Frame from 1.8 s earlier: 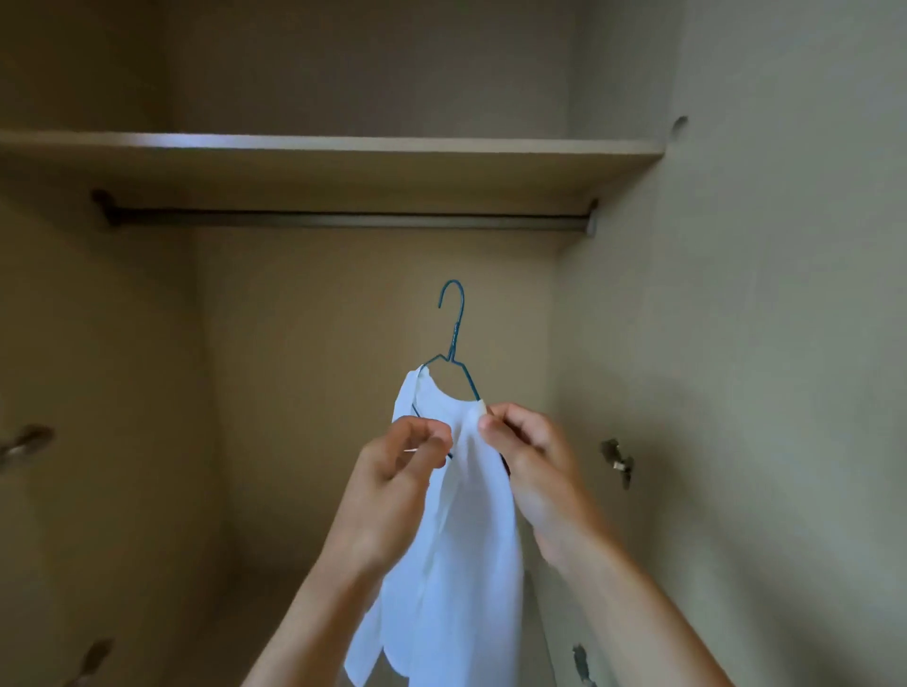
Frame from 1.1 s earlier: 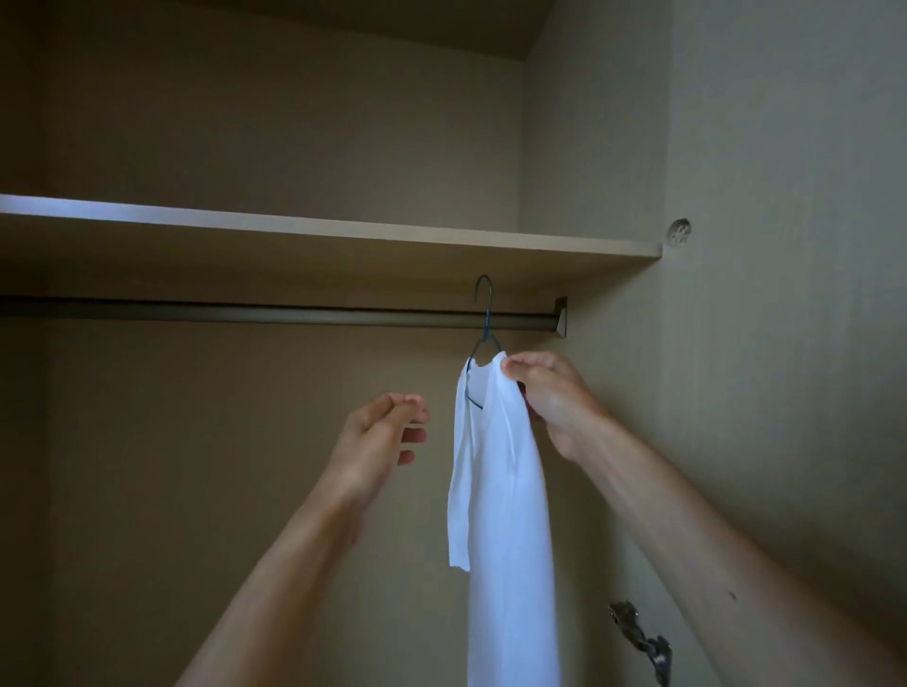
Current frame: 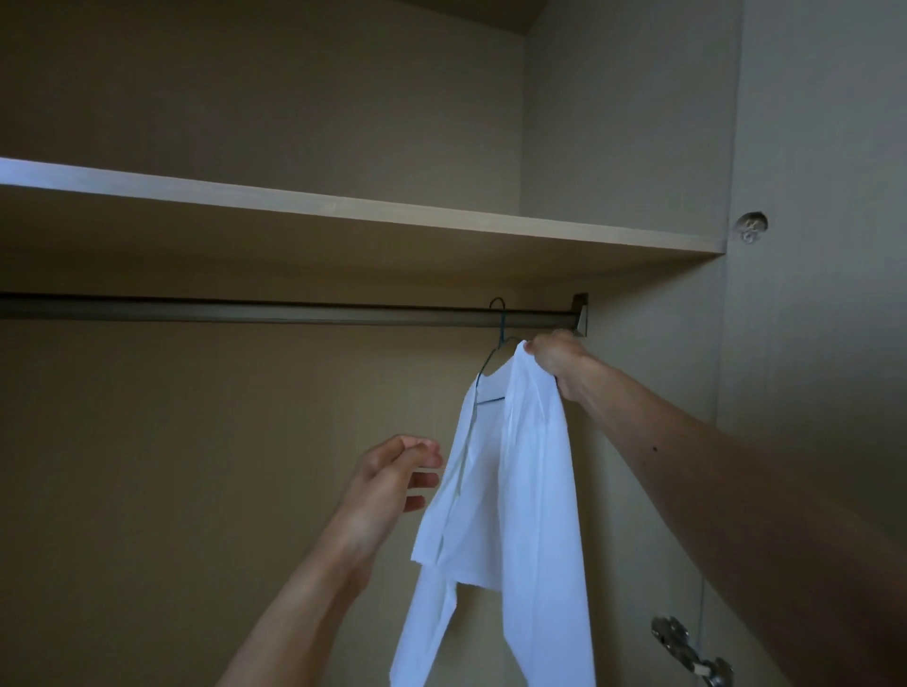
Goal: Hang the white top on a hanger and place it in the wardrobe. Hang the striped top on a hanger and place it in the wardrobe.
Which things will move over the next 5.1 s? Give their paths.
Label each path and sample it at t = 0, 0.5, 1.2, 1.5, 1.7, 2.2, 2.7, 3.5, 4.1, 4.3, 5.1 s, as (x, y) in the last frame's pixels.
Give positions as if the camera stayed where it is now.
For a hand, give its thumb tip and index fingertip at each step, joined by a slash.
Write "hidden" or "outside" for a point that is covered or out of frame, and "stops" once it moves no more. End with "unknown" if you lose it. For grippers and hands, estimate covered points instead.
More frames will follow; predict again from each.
white top: (510, 503) (514, 534) (482, 578) (482, 578) (482, 578) hidden hidden hidden hidden hidden hidden
dark blue wire hanger: (502, 343) (500, 361) (495, 368) (495, 368) (495, 368) hidden hidden hidden hidden hidden hidden
left hand: (426, 447)/(442, 454) (402, 455)/(417, 458) (436, 527)/(446, 532) (556, 673)/(573, 665) outside unknown
right hand: (529, 343)/(537, 345) (528, 382)/(534, 387) (520, 465)/(541, 452) (628, 619)/(646, 561) outside unknown

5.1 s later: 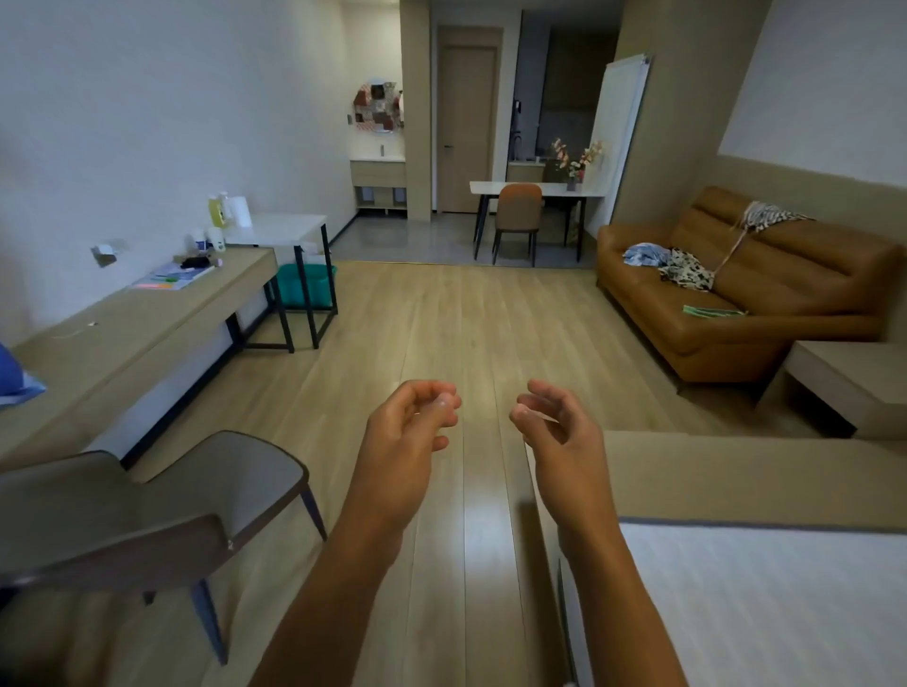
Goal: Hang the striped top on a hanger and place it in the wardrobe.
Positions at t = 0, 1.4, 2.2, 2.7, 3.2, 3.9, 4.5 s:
left hand: (441, 394)/(458, 390) (518, 191)/(523, 193) (598, 173)/(601, 174) (642, 173)/(644, 173) (669, 171)/(670, 171) (706, 168)/(708, 168) (739, 166)/(738, 170)
right hand: (520, 403)/(528, 379) (537, 205)/(542, 202) (615, 184)/(621, 181) (652, 185)/(657, 184) (675, 181)/(679, 179) (715, 182)/(722, 182) (783, 202)/(802, 200)

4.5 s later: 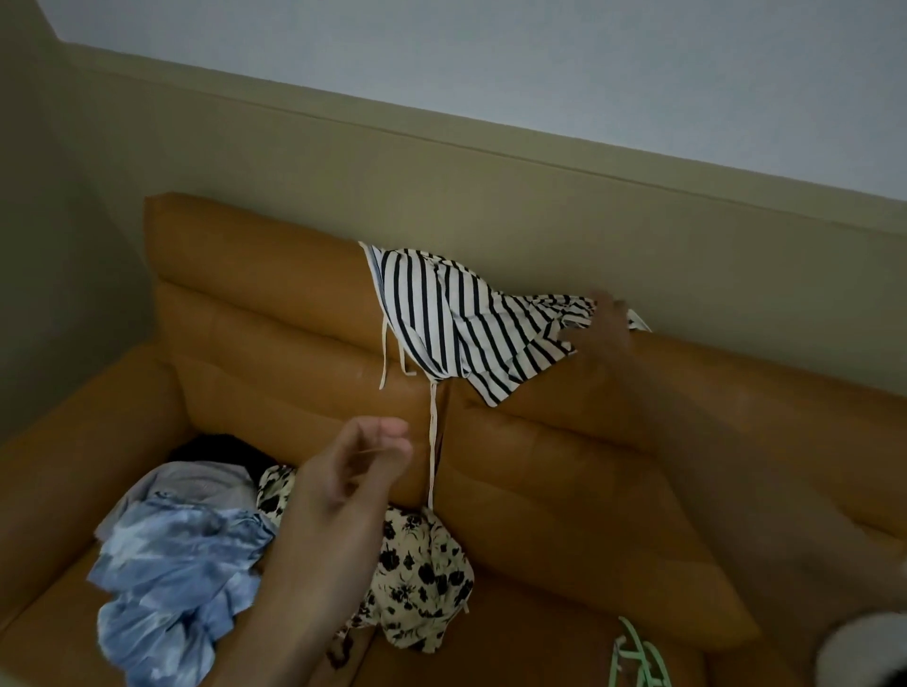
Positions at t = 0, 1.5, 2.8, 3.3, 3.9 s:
black and white striped top: (468, 323) (511, 497) (416, 509) (512, 510) (509, 482)
left hand: (421, 430)/(422, 434) (542, 299)/(555, 344) (426, 225)/(438, 234) (517, 368)/(494, 365) (610, 232)/(518, 304)
right hand: (555, 336)/(593, 300) (526, 390)/(534, 345) (452, 417)/(434, 437) (538, 305)/(484, 368) (651, 398)/(678, 425)

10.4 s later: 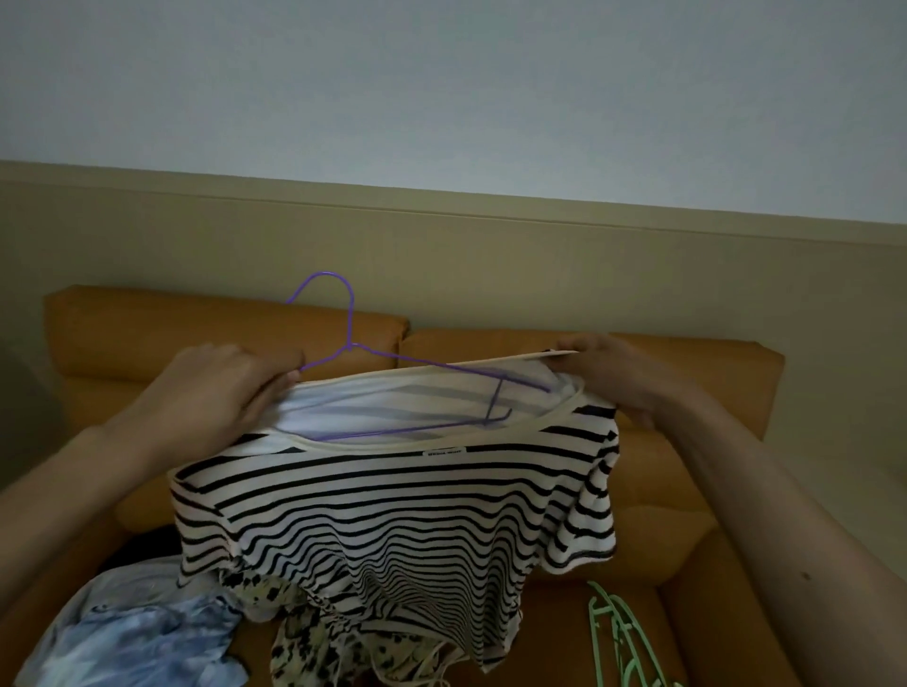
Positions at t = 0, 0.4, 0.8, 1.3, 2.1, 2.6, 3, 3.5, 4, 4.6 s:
black and white striped top: (404, 510) (425, 514) (421, 515) (419, 520) (369, 520) (423, 493) (363, 496) (295, 510) (394, 686) hidden
purple wire hanger: (354, 380) (415, 398) (424, 392) (412, 349) (373, 322) (412, 273) (396, 269) (335, 287) (473, 374) hidden
left hand: (297, 375)/(274, 390) (355, 413)/(354, 424) (365, 385)/(338, 423) (328, 355)/(318, 369) (289, 317)/(286, 329) (228, 282)/(197, 332) (189, 254)/(198, 303) (165, 254)/(166, 302) (369, 293)/(391, 279) unknown
right hand: (540, 352)/(541, 378) (573, 324)/(579, 338) (545, 301)/(564, 341) (577, 286)/(612, 316) (532, 303)/(541, 336) (578, 277)/(579, 312) (577, 292)/(553, 310) (497, 337)/(494, 358) (669, 592)/(653, 619) unknown

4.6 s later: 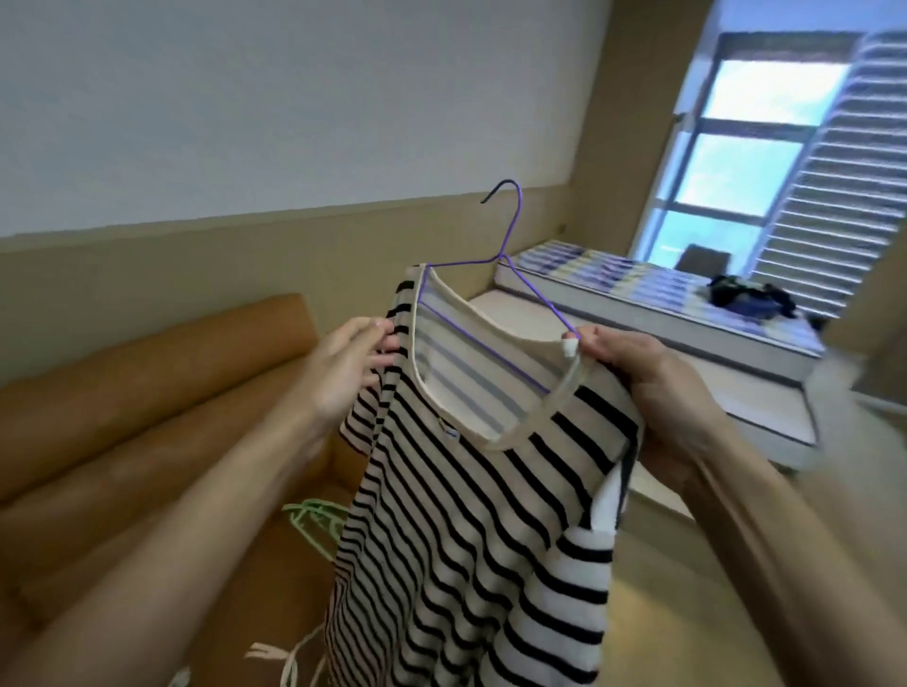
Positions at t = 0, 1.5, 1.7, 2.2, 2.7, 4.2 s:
black and white striped top: (468, 517) outside outside outside outside outside
purple wire hanger: (496, 290) outside outside outside outside outside
left hand: (373, 319)/(400, 325) outside outside outside outside outside
right hand: (573, 342)/(570, 355) outside outside outside outside outside

